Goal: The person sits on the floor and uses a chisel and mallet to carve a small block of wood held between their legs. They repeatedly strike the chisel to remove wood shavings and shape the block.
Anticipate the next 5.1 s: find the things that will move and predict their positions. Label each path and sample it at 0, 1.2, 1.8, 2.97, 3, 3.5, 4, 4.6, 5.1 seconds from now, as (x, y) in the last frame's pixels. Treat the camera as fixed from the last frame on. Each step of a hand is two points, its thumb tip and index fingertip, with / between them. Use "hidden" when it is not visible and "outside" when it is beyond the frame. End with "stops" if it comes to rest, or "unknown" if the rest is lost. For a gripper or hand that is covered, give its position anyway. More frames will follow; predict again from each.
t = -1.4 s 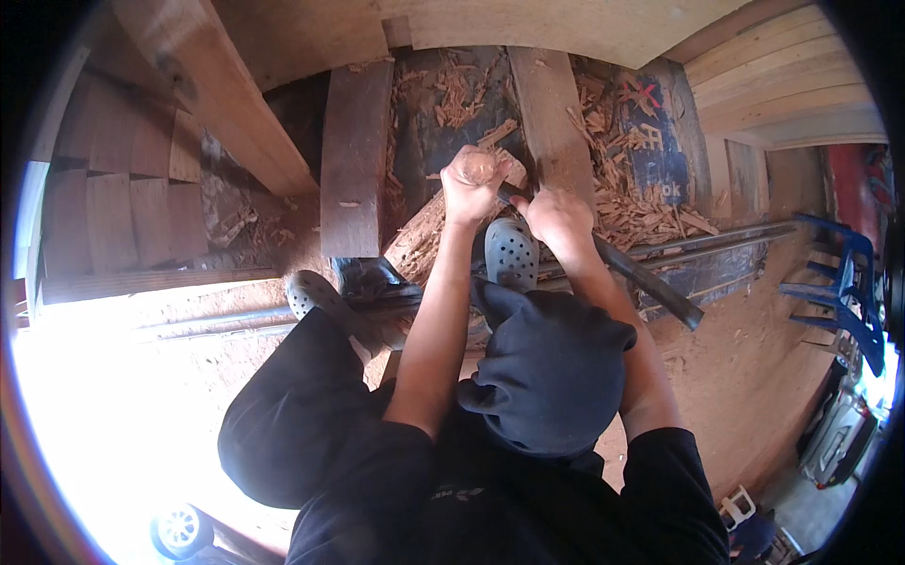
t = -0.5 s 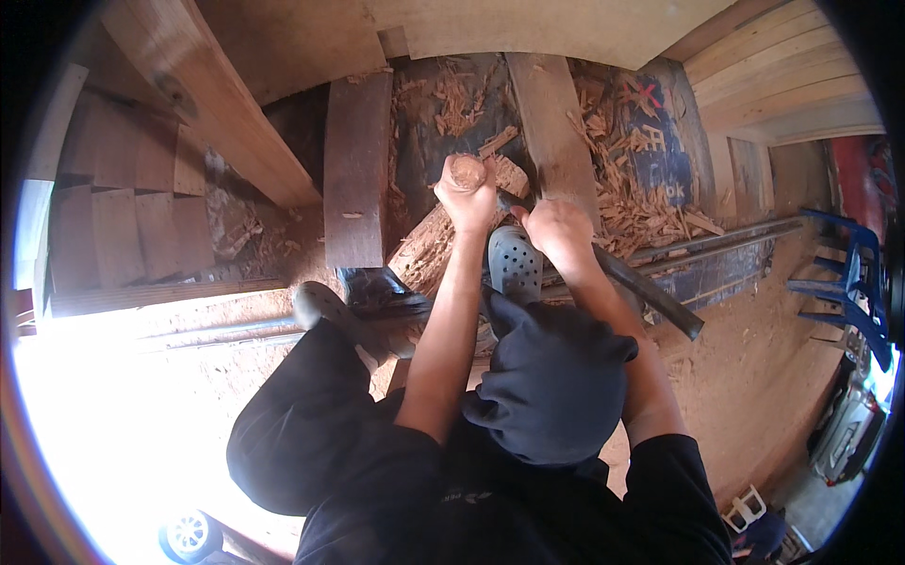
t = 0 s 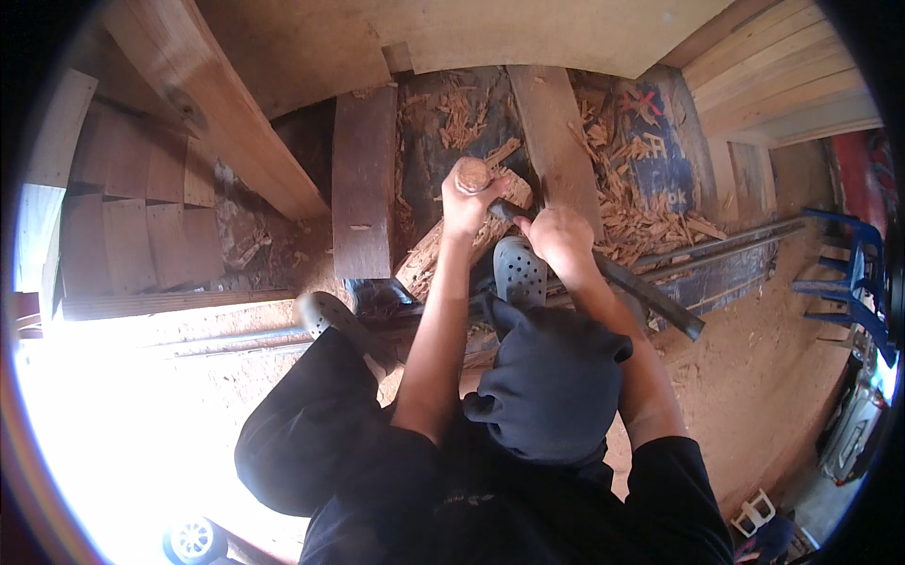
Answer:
wooden-handled chisel: (471, 177) (416, 197) (436, 203) (448, 212) (449, 212) (480, 201) (497, 202) (503, 195) (499, 194)
claw hammer with long dark handle: (600, 261) (590, 262) (591, 262) (591, 268) (591, 268) (564, 236) (775, 366) (703, 331) (721, 340)
left hand: (509, 179)/(489, 175) (454, 191)/(433, 184) (474, 202)/(458, 189) (482, 212)/(469, 199) (484, 213)/(470, 200) (511, 207)/(497, 198) (516, 209)/(509, 198) (518, 203)/(511, 191) (519, 202)/(508, 191)
right hand: (515, 221)/(547, 229) (515, 222)/(544, 232) (514, 221)/(543, 233) (513, 228)/(542, 235) (513, 228)/(543, 236) (568, 251)/(569, 267) (781, 437)/(745, 358) (731, 385)/(680, 317) (750, 402)/(709, 327)

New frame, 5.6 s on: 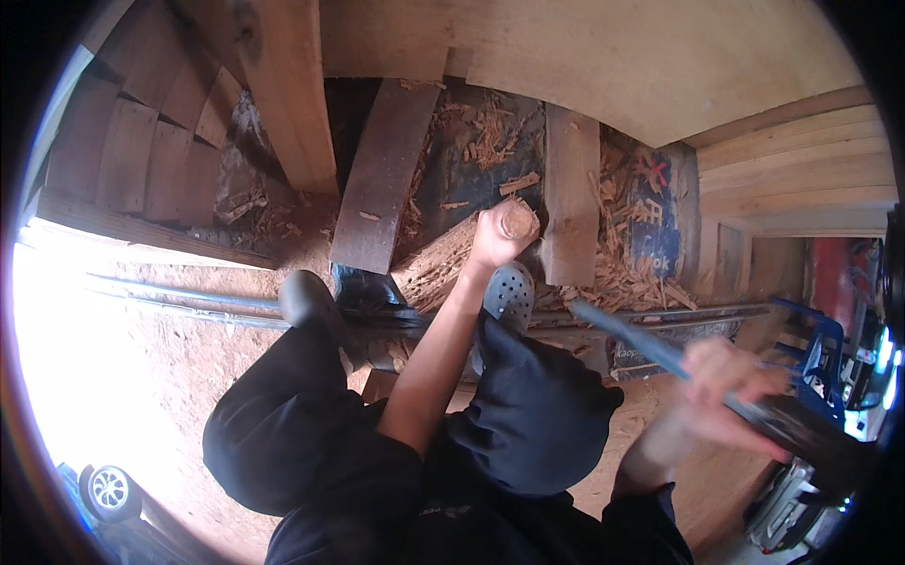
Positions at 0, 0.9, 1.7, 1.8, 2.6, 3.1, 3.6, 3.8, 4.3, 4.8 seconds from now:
wooden-handled chisel: (516, 222) (512, 224) (513, 225) (511, 222) (508, 221) (454, 205) (477, 228) (487, 228) (497, 231) (498, 229)
claw hammer with long dark handle: (742, 403) (577, 271) (543, 267) (543, 267) (569, 288) (565, 295) (540, 266) (550, 275) (739, 394) (755, 400)
left hand: (534, 235)/(527, 223) (535, 235)/(527, 221) (546, 218)/(521, 214) (531, 218)/(519, 215) (532, 238)/(526, 223) (488, 215)/(478, 200) (505, 241)/(497, 227) (518, 241)/(502, 229) stops
right hand: (769, 464)/(741, 400) (583, 289)/(581, 306) (538, 272)/(553, 291) (535, 270)/(554, 290) (537, 254)/(556, 278) (535, 258)/(553, 278) (535, 269)/(552, 286) (551, 290)/(555, 308) (771, 468)/(737, 396) (778, 448)/(735, 389)

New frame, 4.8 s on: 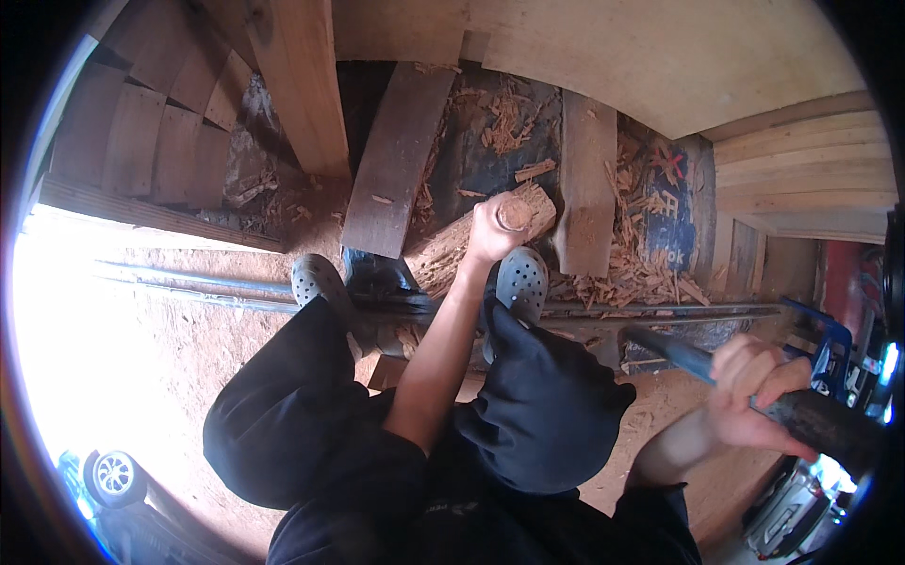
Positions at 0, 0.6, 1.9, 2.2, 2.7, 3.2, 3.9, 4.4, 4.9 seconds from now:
claw hammer with long dark handle: (771, 400) (717, 350) (578, 256) (585, 257) (559, 251) stops
left hand: (533, 229)/(518, 219) (533, 227)/(521, 217) (532, 230)/(527, 215) (533, 231)/(524, 218) (546, 212)/(512, 203) (527, 200)/(510, 196) (541, 196)/(516, 197) (535, 217)/(520, 211) (544, 201)/(521, 199)
right hand: (790, 452)/(751, 388) (754, 387)/(697, 342) (587, 271)/(584, 294) (592, 268)/(584, 302) (553, 254)/(567, 279) stops

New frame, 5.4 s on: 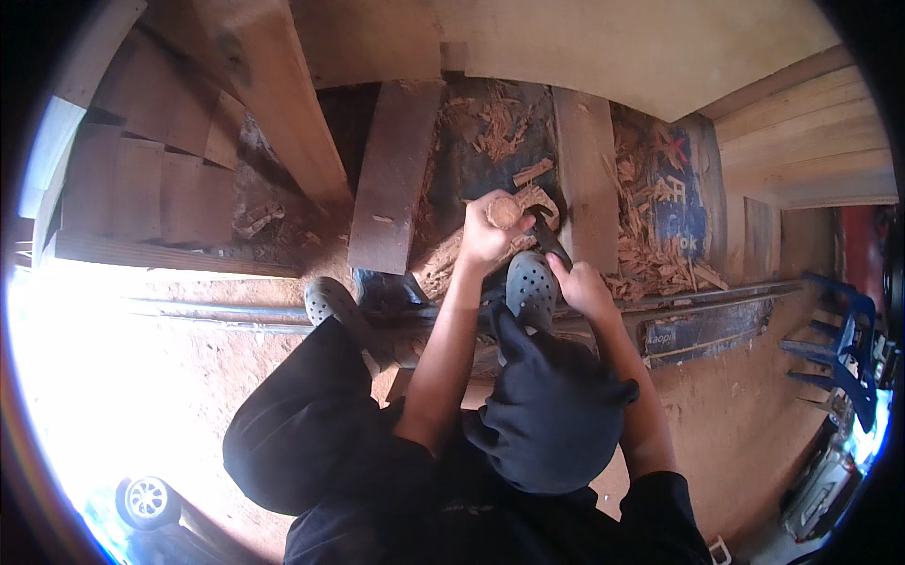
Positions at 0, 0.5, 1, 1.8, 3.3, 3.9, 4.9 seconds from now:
wooden-handled chisel: (502, 212) (482, 204) (505, 216) (522, 213) stops
claw hammer with long dark handle: (556, 251) (558, 254) (556, 255) (573, 267) (768, 407) (763, 403) (564, 256)
left hand: (532, 220)/(519, 214) (518, 205)/(503, 200) (534, 227)/(523, 217) (548, 223)/(540, 213) (544, 230)/(535, 218) (545, 230)/(534, 218) (541, 228)/(528, 215)
right hand: (552, 255)/(573, 277) (550, 257)/(570, 283) (551, 262)/(567, 278) (584, 285)/(597, 290) (792, 471)/(756, 412) (783, 455)/(728, 400) (562, 262)/(569, 282)

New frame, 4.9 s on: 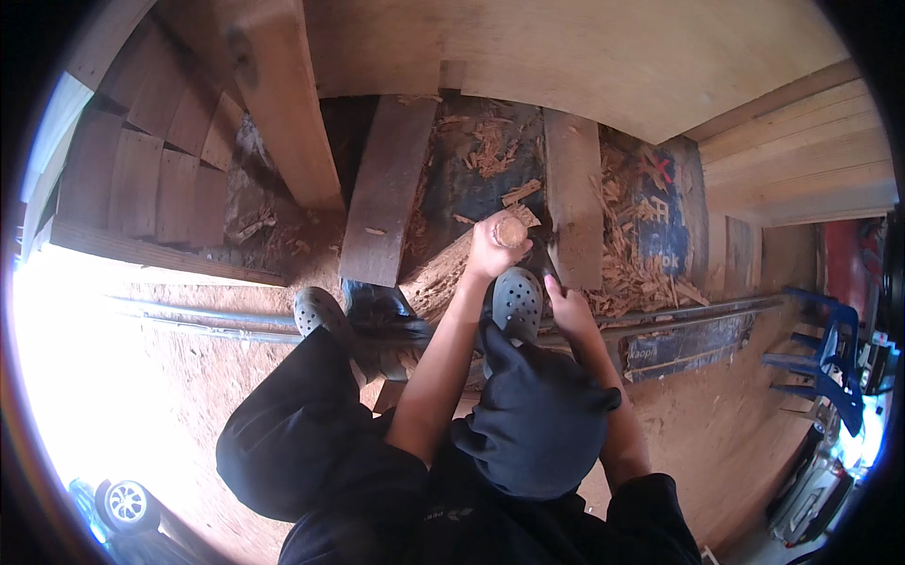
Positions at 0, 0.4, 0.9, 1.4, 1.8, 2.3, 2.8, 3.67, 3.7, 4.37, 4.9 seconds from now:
wooden-handled chisel: (509, 232) (511, 234) (508, 232) (498, 231) (496, 228) (500, 219) (503, 226) (462, 225) (464, 225) (508, 230) (507, 229)
claw hammer with long dark handle: (550, 273) (556, 271) (579, 289) (583, 291) (582, 299) (584, 298) (580, 305) (576, 310) (576, 310) (558, 282) (725, 372)
left hand: (530, 245)/(518, 233) (545, 226)/(513, 224) (527, 224)/(516, 223) (531, 225)/(511, 222) (517, 215)/(502, 218) (524, 242)/(515, 230) (530, 221)/(517, 218) (498, 224)/(483, 219) (499, 225)/(484, 219) (532, 242)/(520, 230) (532, 237)/(520, 227)
right hand: (548, 279)/(554, 298) (552, 274)/(567, 280) (547, 256)/(564, 276) (541, 254)/(560, 272) (539, 258)/(558, 274) (540, 259)/(558, 276) (541, 260)/(558, 278) (540, 264)/(558, 283) (540, 264)/(558, 283) (559, 287)/(560, 311) (739, 425)/(697, 359)

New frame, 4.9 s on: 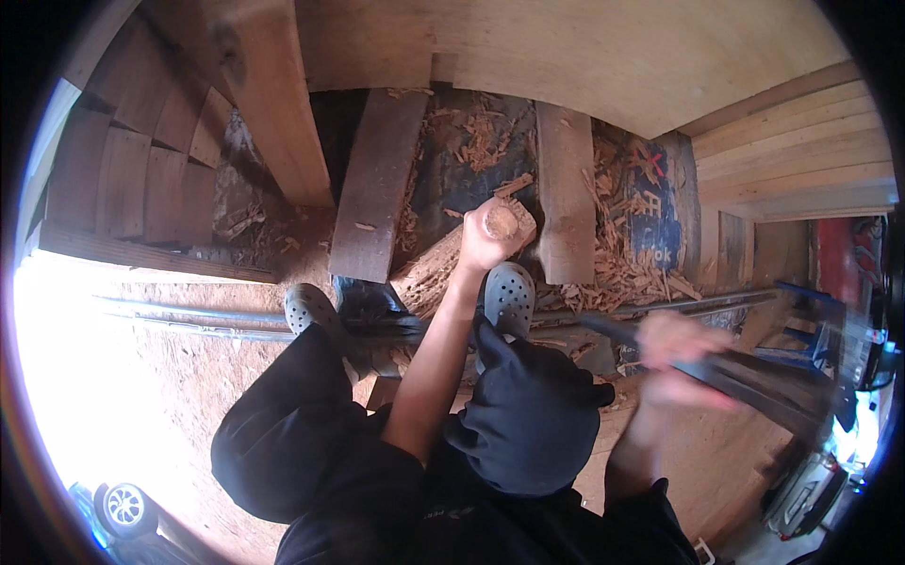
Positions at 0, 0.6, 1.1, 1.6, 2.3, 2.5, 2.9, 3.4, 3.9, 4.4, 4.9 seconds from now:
claw hammer with long dark handle: (721, 369) (694, 350) (754, 401) (784, 397) (683, 365) (567, 263) (676, 363) (752, 389) (767, 374) (555, 270) (550, 263)
left hand: (525, 232)/(512, 221) (523, 233)/(513, 220) (519, 238)/(511, 220) (518, 236)/(513, 219) (518, 232)/(512, 215) (524, 230)/(517, 212) (521, 233)/(514, 219) (518, 233)/(510, 219) (519, 237)/(511, 217) (524, 231)/(516, 217) (532, 220)/(497, 203)
right hand: (735, 421)/(693, 356) (693, 359)/(639, 321) (769, 460)/(731, 396) (781, 435)/(727, 391) (709, 398)/(655, 359) (566, 281)/(569, 304) (679, 391)/(638, 347) (764, 434)/(717, 374) (784, 396)/(719, 373) (566, 287)/(560, 308) (560, 270)/(564, 296)

